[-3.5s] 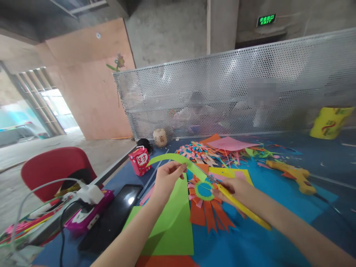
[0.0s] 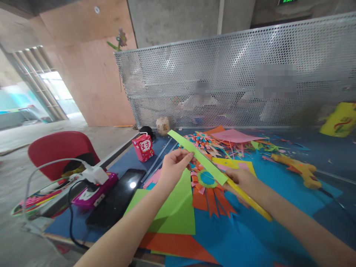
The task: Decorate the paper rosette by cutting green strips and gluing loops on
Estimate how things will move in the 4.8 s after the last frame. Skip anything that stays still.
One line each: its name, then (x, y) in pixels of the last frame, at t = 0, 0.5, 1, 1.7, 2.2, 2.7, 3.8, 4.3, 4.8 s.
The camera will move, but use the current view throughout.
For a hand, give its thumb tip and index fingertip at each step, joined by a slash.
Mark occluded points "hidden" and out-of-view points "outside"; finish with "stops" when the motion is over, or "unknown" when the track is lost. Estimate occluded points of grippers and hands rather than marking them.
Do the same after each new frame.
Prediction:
green paper strip: (197, 155) (199, 157) (203, 159) (207, 162) (209, 164) (208, 164) (209, 170) (212, 171) (212, 172)
left hand: (195, 153)/(193, 158) (200, 157)/(197, 161) (203, 159)/(200, 165) (210, 164)/(206, 171) (212, 167)/(207, 174) (214, 173)/(211, 179) (199, 154)/(201, 167) (205, 158)/(201, 169) (206, 160)/(202, 172)

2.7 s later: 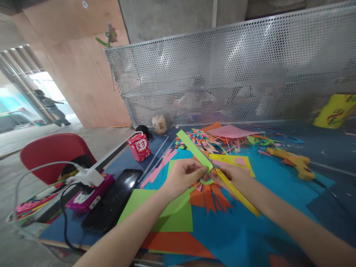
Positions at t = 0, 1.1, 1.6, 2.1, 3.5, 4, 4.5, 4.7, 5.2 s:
green paper strip: (204, 161) (204, 167) (207, 169) (207, 169) (209, 173) (209, 173) (212, 178) (214, 180) (217, 187)
left hand: (210, 170)/(207, 176) (194, 152)/(196, 164) (200, 156)/(196, 166) (201, 158)/(197, 169) (199, 158)/(197, 169) (199, 158)/(198, 171) (203, 162)/(201, 174) (205, 165)/(203, 176) (207, 168)/(203, 180)
right hand: (207, 175)/(207, 179) (211, 183)/(215, 183) (213, 185)/(214, 185) (212, 187)/(217, 187) (213, 185)/(212, 186) (212, 184)/(215, 186) (212, 184)/(216, 186) (213, 184)/(216, 185) (211, 179)/(213, 184)

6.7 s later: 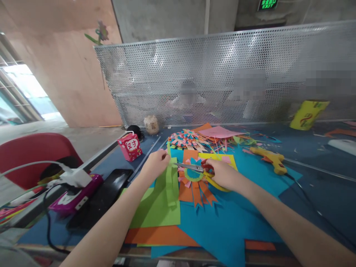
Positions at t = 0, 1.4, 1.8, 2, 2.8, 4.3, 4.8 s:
yellow-handled scissors: (206, 174) (201, 174) (233, 141) (234, 126) (217, 135) (221, 161) (220, 138)
green paper strip: (170, 180) (172, 178) (173, 178) (175, 175) (180, 168) stops
left hand: (167, 156)/(165, 163) (171, 162)/(171, 166) (173, 162)/(171, 166) (175, 163)/(172, 166) (179, 166)/(176, 165) stops
right hand: (204, 178)/(203, 170) (203, 173)/(198, 169) (225, 144)/(227, 142) (232, 128)/(233, 128) (212, 142)/(215, 138) (213, 168)/(215, 162) (220, 138)/(221, 139)

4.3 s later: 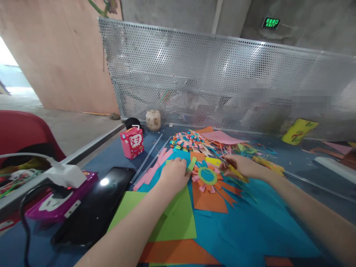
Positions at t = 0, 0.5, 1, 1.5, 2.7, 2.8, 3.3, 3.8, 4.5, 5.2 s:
yellow-handled scissors: (231, 168) (227, 144) (229, 145) (231, 147) (208, 157) (208, 157) (241, 130) (243, 138) (248, 155) (228, 171)
green paper strip: (189, 171) (189, 169) (190, 168) (191, 166) (191, 166) (190, 167) (191, 168) (191, 155) (219, 160) (209, 136)
left hand: (189, 171)/(184, 170) (189, 170)/(184, 170) (189, 172)/(186, 170) (190, 172)/(185, 170) (190, 173)/(186, 170) (189, 173)/(186, 170) (186, 174)/(186, 170) (192, 159)/(190, 164) (210, 169)/(204, 175) (193, 152)/(192, 161)
right hand: (222, 175)/(224, 168) (227, 144)/(228, 145) unknown

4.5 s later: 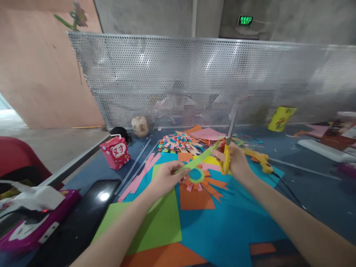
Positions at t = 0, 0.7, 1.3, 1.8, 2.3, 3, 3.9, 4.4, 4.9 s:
yellow-handled scissors: (227, 150) (212, 167) (211, 172) (215, 166) (213, 167) (211, 172) stops
green paper strip: (200, 158) (187, 137) (171, 148) (189, 150) (172, 152) (150, 146) (164, 151) (153, 145) (157, 147)
left hand: (191, 169)/(187, 176) (173, 154)/(174, 164) (173, 154)/(172, 157) (187, 165)/(185, 168) (171, 152)/(169, 154) (167, 148)/(165, 157) (169, 151)/(168, 162) stops
right hand: (210, 149)/(218, 148) (207, 168)/(211, 166) (203, 174)/(211, 174) (205, 167)/(214, 167) (205, 168)/(210, 168) (202, 176)/(204, 173) (204, 179)/(199, 172) (204, 180)/(197, 173) (204, 180)/(206, 181)

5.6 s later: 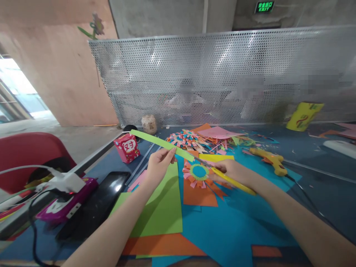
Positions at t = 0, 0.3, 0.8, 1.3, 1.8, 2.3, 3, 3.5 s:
green paper strip: (163, 143) (163, 144) (166, 145) (167, 146) (169, 147) (165, 146) (167, 147) (175, 151)
left hand: (176, 149)/(175, 162) (177, 151)/(176, 163) (179, 151)/(178, 164) (181, 153)/(180, 165) (181, 152)/(180, 166) (179, 153)/(179, 166) (180, 153)/(180, 166) (182, 154)/(182, 168)

